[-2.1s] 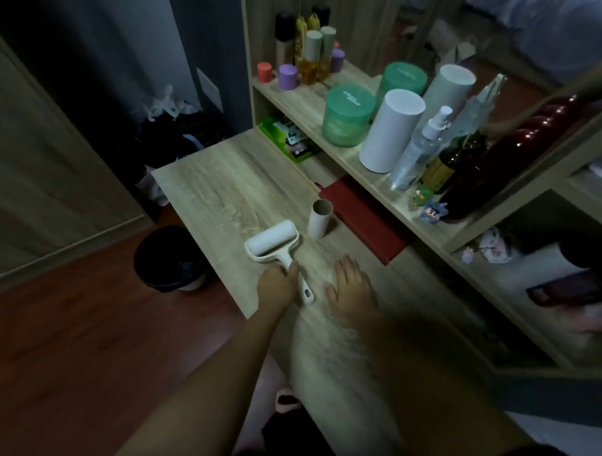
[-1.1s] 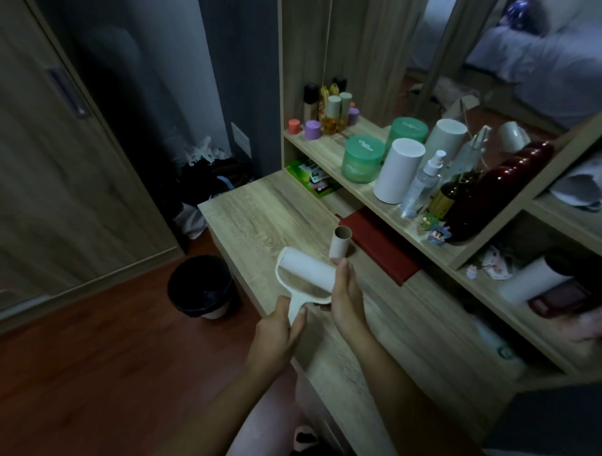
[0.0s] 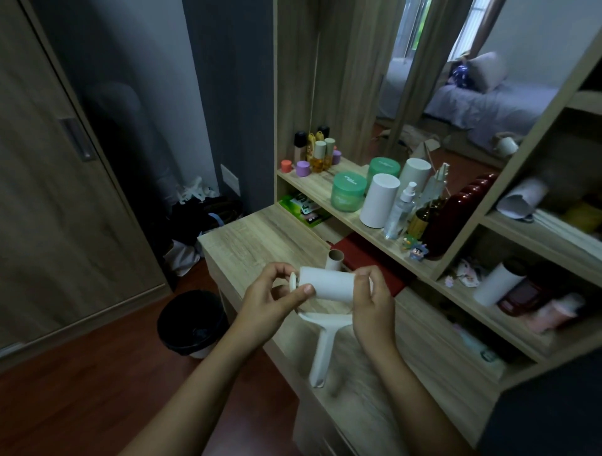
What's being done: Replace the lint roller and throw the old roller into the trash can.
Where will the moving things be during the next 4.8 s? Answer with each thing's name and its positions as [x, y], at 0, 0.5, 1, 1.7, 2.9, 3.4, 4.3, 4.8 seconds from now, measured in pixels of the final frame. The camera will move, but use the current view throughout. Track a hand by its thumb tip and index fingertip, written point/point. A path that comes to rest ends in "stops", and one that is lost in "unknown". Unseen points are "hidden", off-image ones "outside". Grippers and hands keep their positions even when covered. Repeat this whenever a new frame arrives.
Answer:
white lint roller handle: [329, 329] [328, 346] [344, 359] [364, 359] [381, 374] stops
white lint roll: [329, 285] [335, 302] [350, 312] [357, 320] [340, 325] [340, 324] [327, 327] [341, 320]
left hand: [313, 289]/[301, 276] [317, 295]/[315, 271] [338, 299]/[332, 282] [342, 315]/[331, 311] [326, 324]/[324, 327] [325, 323]/[322, 325] [312, 326]/[308, 327] [325, 317]/[322, 312]
right hand: [362, 278]/[351, 278] [364, 298]/[355, 302] [372, 312]/[367, 316] [379, 313]/[375, 313] [376, 327]/[378, 335] [377, 328]/[382, 337] [354, 312]/[353, 305] [362, 291]/[355, 302]

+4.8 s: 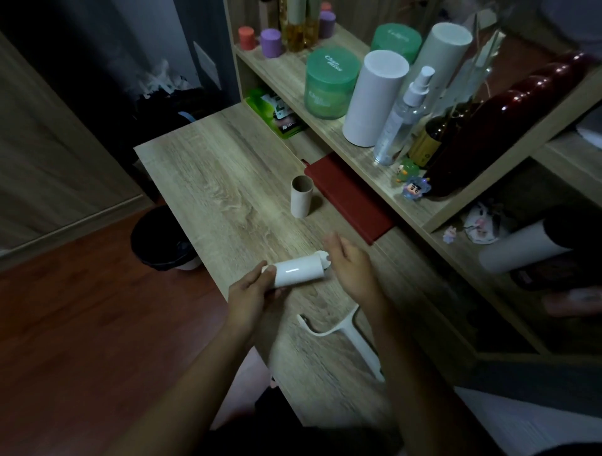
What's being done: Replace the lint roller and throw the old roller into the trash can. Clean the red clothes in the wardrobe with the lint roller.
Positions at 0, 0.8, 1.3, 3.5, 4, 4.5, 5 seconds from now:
white lint roll: [297, 271] [335, 248] [302, 234] [183, 250] stops
left hand: [274, 267]/[274, 259] [300, 283]/[295, 262] [240, 245]/[229, 228] [110, 211]/[104, 210] [54, 152]/[61, 154] [166, 226]/[170, 215] [289, 282]/[293, 259]
right hand: [325, 238]/[318, 249] [332, 245]/[347, 244] [286, 227]/[299, 224] [128, 209]/[152, 203] [59, 150]/[101, 148] [177, 215]/[196, 190] [293, 205]/[294, 170]

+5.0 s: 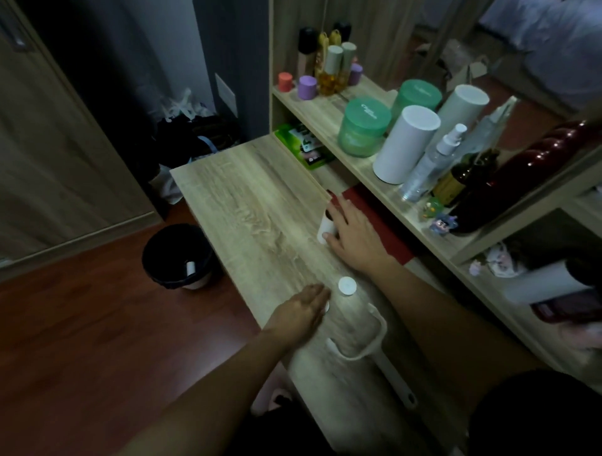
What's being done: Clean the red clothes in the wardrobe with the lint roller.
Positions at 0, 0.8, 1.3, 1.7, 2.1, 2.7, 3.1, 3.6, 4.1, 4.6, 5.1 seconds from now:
white lint roller handle: [375, 351] [375, 351] [375, 351] [375, 351] [375, 351] [375, 351] [375, 351] [375, 351] [375, 351] [371, 352] [381, 294]
white lint roll: [326, 228] [332, 230] [333, 228] [324, 227] [314, 231] [299, 222] [302, 225] [301, 225] [322, 241] [328, 263] [319, 271]
white round end cap: [347, 286] [347, 286] [347, 286] [347, 286] [344, 284] [345, 222] [343, 225] [340, 224] [352, 245] [355, 269] [326, 305]
white round end cap: [325, 307] [301, 237] [315, 229] [300, 225] [294, 229] [264, 219] [269, 222] [269, 224] hidden hidden hidden
left hand: [321, 306]/[323, 284] [309, 244]/[301, 230] [323, 237]/[311, 220] [317, 235]/[303, 213] [306, 236]/[293, 217] [271, 222]/[275, 215] [277, 225]/[279, 217] [278, 218]/[281, 217] [303, 235]/[305, 240] [311, 253]/[313, 256] [312, 250]/[320, 246]
right hand: [327, 233]/[329, 202] [355, 218]/[344, 215] [353, 219]/[339, 217] [353, 213]/[338, 216] [342, 290]/[336, 271] [330, 236]/[342, 202] [332, 240]/[339, 208] [334, 231]/[336, 215] [368, 275]/[375, 261] [378, 316]/[371, 333] [377, 253]/[367, 273]

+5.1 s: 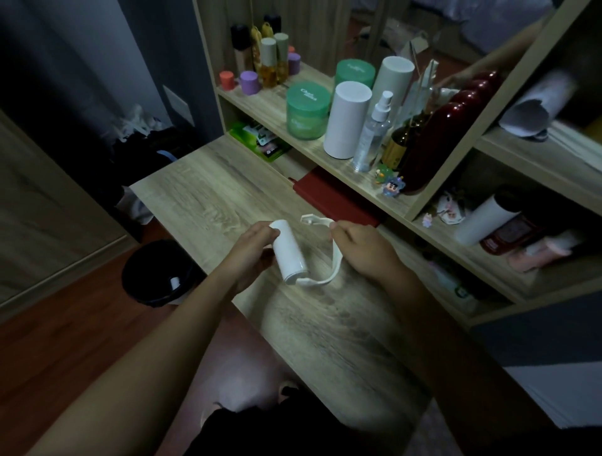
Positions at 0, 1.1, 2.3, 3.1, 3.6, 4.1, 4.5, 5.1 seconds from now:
white lint roller handle: [337, 254] [335, 256] [319, 242] [317, 251] [326, 232] [234, 211] [12, 180] outside
white lint roll: [288, 251] [296, 252] [288, 227] [301, 221] [309, 199] [224, 187] [31, 155] outside
white round end cap: [295, 277] [303, 281] hidden hidden hidden [178, 198] outside outside
left hand: [276, 232]/[284, 227] [286, 234]/[292, 225] [306, 246]/[281, 214] [308, 236]/[299, 191] [308, 238]/[309, 219] [156, 179]/[157, 175] outside outside
right hand: [334, 222]/[331, 243] [331, 226]/[329, 243] [319, 218]/[315, 237] [320, 245]/[303, 252] [327, 229]/[313, 231] [245, 206]/[234, 219] [34, 191]/[47, 191] outside

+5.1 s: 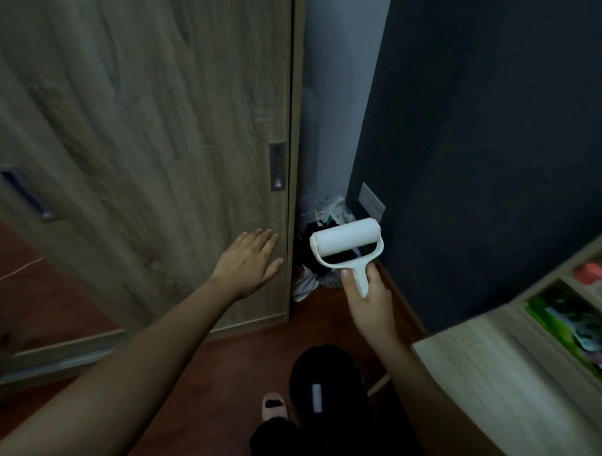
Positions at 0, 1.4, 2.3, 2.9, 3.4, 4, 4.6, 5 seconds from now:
white lint roller handle: [358, 268] [241, 168] [149, 175] [197, 132] [146, 93] [50, 103] [61, 126] [83, 16]
white lint roll: [346, 237] [234, 145] [140, 148] [190, 105] [132, 69] [23, 79] [30, 109] outside
white round end cap: [314, 244] [209, 151] [114, 156] [166, 111] [106, 75] outside [6, 114] outside
wooden sliding wardrobe door: [169, 165] [57, 127] outside outside stops
red polo shirt: hidden [164, 119] [164, 119] [140, 70] [62, 80] [81, 73] [54, 70] [45, 68]
left hand: [279, 257]/[268, 241] [155, 189]/[146, 191] [23, 210]/[18, 209] [130, 88]/[127, 95] outside outside outside outside
right hand: [344, 267]/[345, 265] [228, 171]/[229, 172] [137, 179]/[141, 181] [185, 135]/[188, 134] [132, 97]/[136, 101] [46, 112]/[45, 120] [62, 130]/[61, 139] [77, 22]/[79, 42]

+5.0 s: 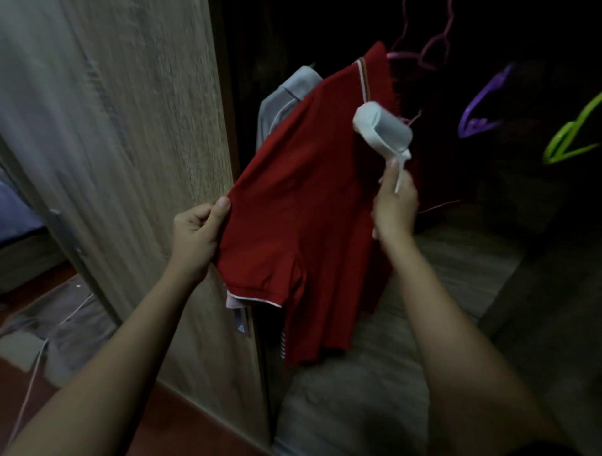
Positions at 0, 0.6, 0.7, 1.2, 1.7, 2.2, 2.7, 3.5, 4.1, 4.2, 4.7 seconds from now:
white lint roller handle: [397, 162] [381, 190] [362, 213] [329, 324] [360, 186] [400, 192] [387, 233] [348, 279] [318, 276] [333, 239] [293, 286]
white lint roll: [385, 127] [367, 161] [349, 187] [321, 313] [346, 157] [389, 170] [375, 213] [336, 265] [303, 258] [316, 217] [270, 262]
white round end cap: [367, 118] [343, 160] [324, 188] [321, 177] [317, 164] [379, 164] [366, 208] [328, 262] [287, 260] [300, 216] [249, 268]
red polo shirt: [325, 202] [343, 203] [345, 201] [342, 191] [329, 203] [335, 201] [336, 205] [334, 197] [342, 206] stops
left hand: [226, 197]/[223, 233] [224, 196]/[230, 226] [225, 195]/[231, 224] [225, 196]/[225, 225] [223, 196]/[228, 226] [223, 198]/[235, 221] [221, 197]/[231, 221] [224, 194]/[232, 219] [223, 197]/[228, 226] [224, 196]/[225, 226] [223, 197]/[222, 229]
right hand: [388, 170]/[374, 183] [370, 203]/[364, 215] [358, 220]/[352, 231] [327, 323]/[332, 327] [354, 199]/[347, 192] [406, 200]/[392, 208] [390, 239]/[380, 250] [353, 284]/[343, 293] [319, 282]/[314, 292] [341, 237]/[333, 246] [297, 294]/[291, 311]

